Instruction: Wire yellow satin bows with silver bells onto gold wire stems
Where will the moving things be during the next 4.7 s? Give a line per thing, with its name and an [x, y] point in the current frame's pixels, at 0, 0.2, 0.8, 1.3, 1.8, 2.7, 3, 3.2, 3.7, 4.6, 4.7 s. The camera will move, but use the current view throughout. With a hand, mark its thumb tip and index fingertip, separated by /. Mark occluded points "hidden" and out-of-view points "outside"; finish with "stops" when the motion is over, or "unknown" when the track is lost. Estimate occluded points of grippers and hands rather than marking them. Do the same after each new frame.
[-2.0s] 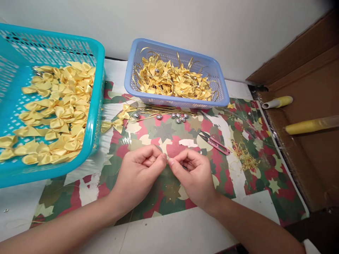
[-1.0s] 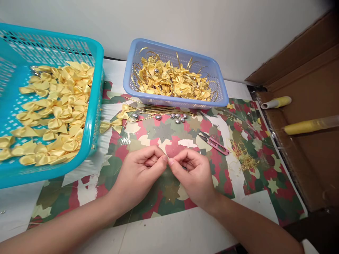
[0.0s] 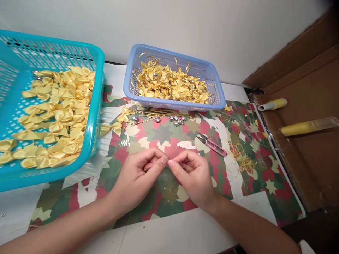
left hand: [166, 156]/[163, 171] [164, 156]/[161, 171] [166, 158]/[163, 173] [170, 162]/[166, 176] [171, 162]/[167, 175] [168, 161]/[164, 175] [166, 156]/[165, 168] [164, 152]/[164, 160] [165, 152]/[166, 159] [164, 156]/[163, 167] [164, 156]/[162, 168]
right hand: [169, 163]/[174, 168] [169, 163]/[173, 169] [176, 155]/[175, 163] [175, 160]/[171, 168] [177, 161]/[173, 164] [178, 154]/[177, 160] [173, 153]/[177, 159] [175, 152]/[178, 159] [173, 155]/[176, 163] [167, 167]/[173, 177] [168, 167]/[174, 178]

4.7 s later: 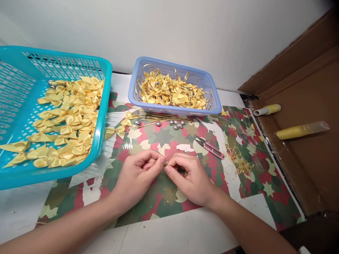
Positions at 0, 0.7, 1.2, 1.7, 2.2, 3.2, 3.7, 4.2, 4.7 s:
left hand: [164, 157]/[162, 169] [163, 160]/[159, 171] [161, 162]/[156, 173] stops
right hand: [168, 167]/[173, 178] [171, 165]/[176, 175] [171, 167]/[181, 174] stops

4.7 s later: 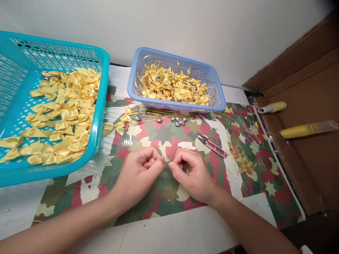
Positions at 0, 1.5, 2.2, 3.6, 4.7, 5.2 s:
left hand: [163, 160]/[157, 172] [164, 158]/[162, 170] [165, 160]/[161, 168] [166, 162]/[160, 171] [171, 158]/[172, 166] [170, 158]/[171, 164]

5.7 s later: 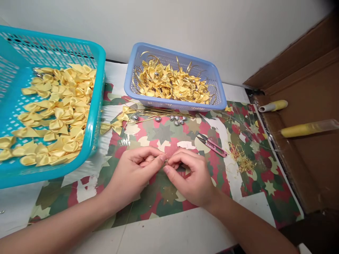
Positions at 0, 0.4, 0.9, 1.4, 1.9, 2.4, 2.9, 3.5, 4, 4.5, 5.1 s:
thin gold thread: [166, 161] [167, 160] [166, 162] [169, 159] [170, 162] [173, 163] [172, 158] [171, 163] [171, 164] [167, 162] [166, 163]
right hand: [167, 167]/[170, 172] [173, 162]/[178, 174] [172, 166]/[182, 175] [174, 158]/[172, 165] [174, 160]/[174, 168] [176, 161]/[176, 171] [178, 155]/[176, 158] [172, 160]/[173, 167] [172, 159]/[177, 170] [174, 159]/[173, 168] [173, 164]/[176, 176]

